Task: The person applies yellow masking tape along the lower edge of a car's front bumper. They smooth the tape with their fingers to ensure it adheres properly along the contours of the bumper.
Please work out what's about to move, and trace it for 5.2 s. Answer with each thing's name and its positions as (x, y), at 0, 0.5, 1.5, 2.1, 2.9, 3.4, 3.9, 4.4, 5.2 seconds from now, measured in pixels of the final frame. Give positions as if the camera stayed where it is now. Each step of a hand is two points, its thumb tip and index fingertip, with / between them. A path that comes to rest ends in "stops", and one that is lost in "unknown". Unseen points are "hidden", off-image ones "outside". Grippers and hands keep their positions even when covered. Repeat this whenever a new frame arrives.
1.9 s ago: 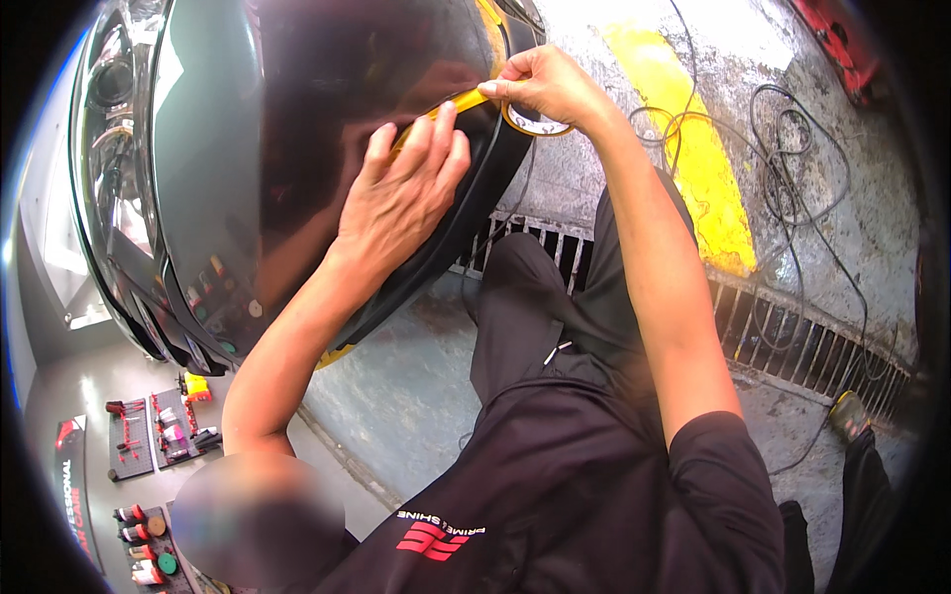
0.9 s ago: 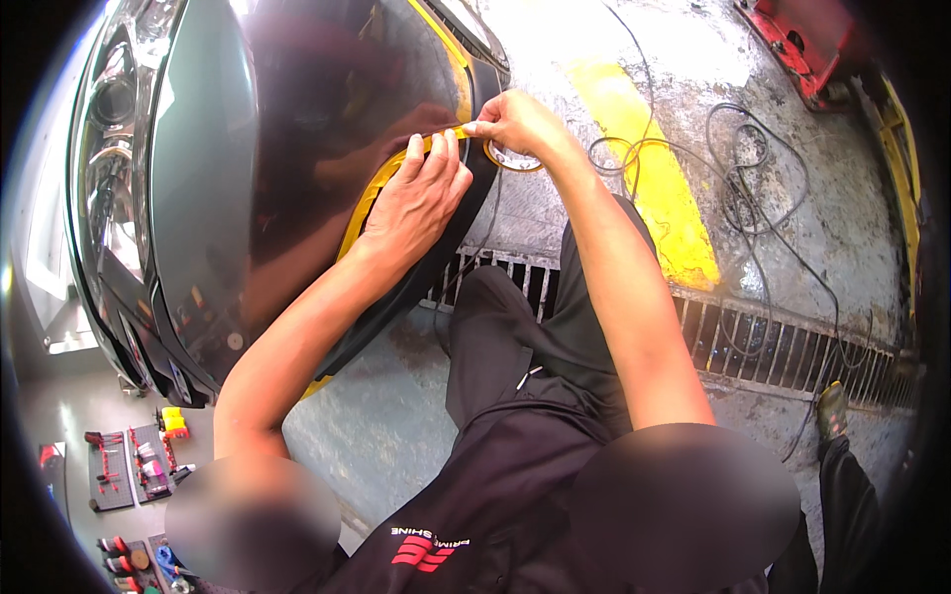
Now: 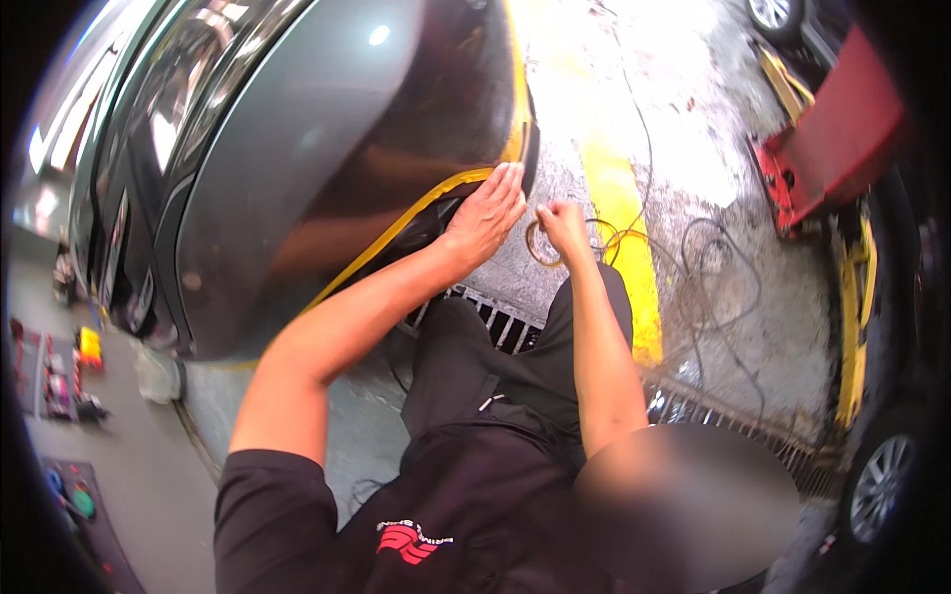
roll of yellow masking tape: (547, 242) (552, 300) (453, 358) (421, 306) (366, 288) (358, 290) (351, 302) (354, 273) (360, 273)
left hand: (506, 216)/(514, 183) (384, 308)/(378, 274) (409, 376)/(406, 352) (306, 364)/(308, 368) (293, 342)/(277, 361) (302, 338)/(237, 361) (291, 339)/(256, 362) (302, 331)/(252, 358) (303, 338)/(292, 343)
right hand: (537, 206)/(540, 220) (536, 270)/(541, 281) (449, 365)/(428, 298) (407, 317)/(416, 308) (342, 296)/(362, 281) (336, 299)/(355, 287) (332, 309)/(342, 297) (325, 283)/(348, 266) (334, 278)/(359, 266)

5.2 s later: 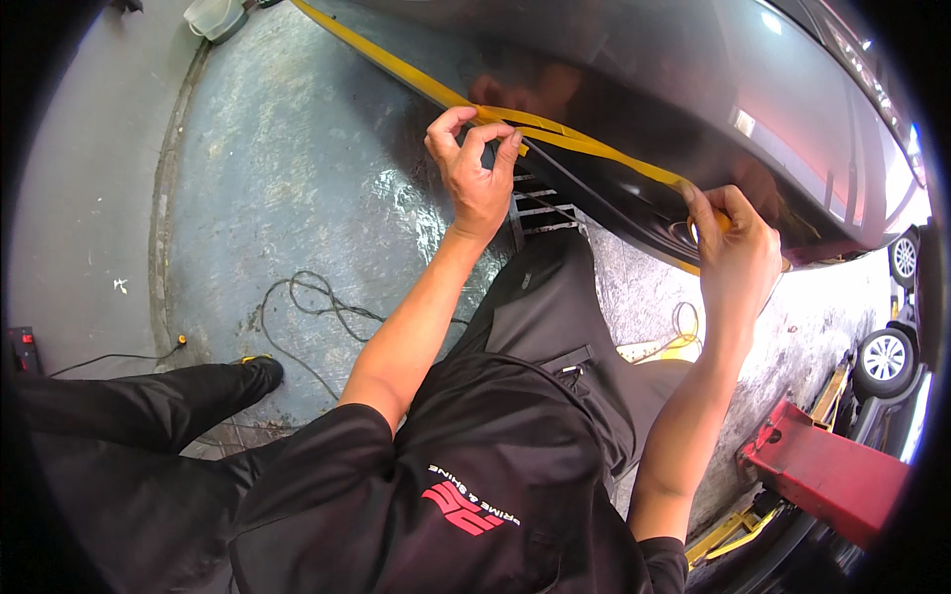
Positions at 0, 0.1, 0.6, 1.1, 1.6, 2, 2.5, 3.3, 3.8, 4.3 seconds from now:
roll of yellow masking tape: (712, 224) (713, 227) (697, 219) (698, 220) (689, 242) (687, 227) (678, 227) (659, 227) (683, 289) (638, 340)
left hand: (521, 138)/(504, 127) (519, 137)/(504, 130) (493, 121)/(482, 117) (534, 129)/(434, 33) (566, 145)/(498, 20) (563, 144)/(517, 19) (573, 150)/(568, 21) (641, 178)/(663, 70) (630, 171)/(646, 73) (505, 135)/(425, 28)
right hand: (689, 190)/(707, 211) (689, 192)/(708, 213) (668, 183)/(688, 201) (669, 184)/(687, 201) (653, 210)/(677, 220) (660, 191)/(677, 210) (658, 191)/(673, 215) (656, 198)/(659, 205) (688, 262)/(685, 271) (635, 327)/(632, 330)

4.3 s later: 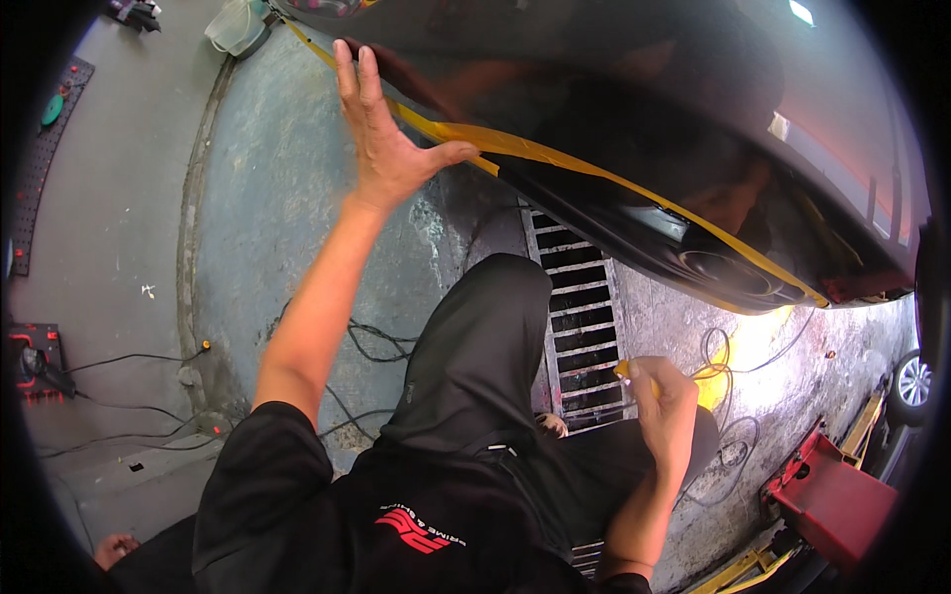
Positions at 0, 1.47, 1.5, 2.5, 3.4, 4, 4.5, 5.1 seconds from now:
roll of yellow masking tape: (639, 382) (608, 288) (623, 280) (621, 244) (599, 245) (664, 294) (688, 420) (698, 398)
left hand: (478, 152)/(360, 48) (497, 216)/(490, 219) (482, 189)/(474, 195) (487, 147)/(387, 96) (580, 133)/(476, 25) (636, 180)/(538, 55) (509, 170)/(443, 80) unknown
right hand: (637, 366)/(634, 369) (575, 282)/(595, 223) (587, 268)/(601, 227) (601, 177)/(639, 208) (610, 193)/(627, 200) (697, 233)/(696, 246) (679, 369)/(680, 367) (693, 411)/(682, 394)

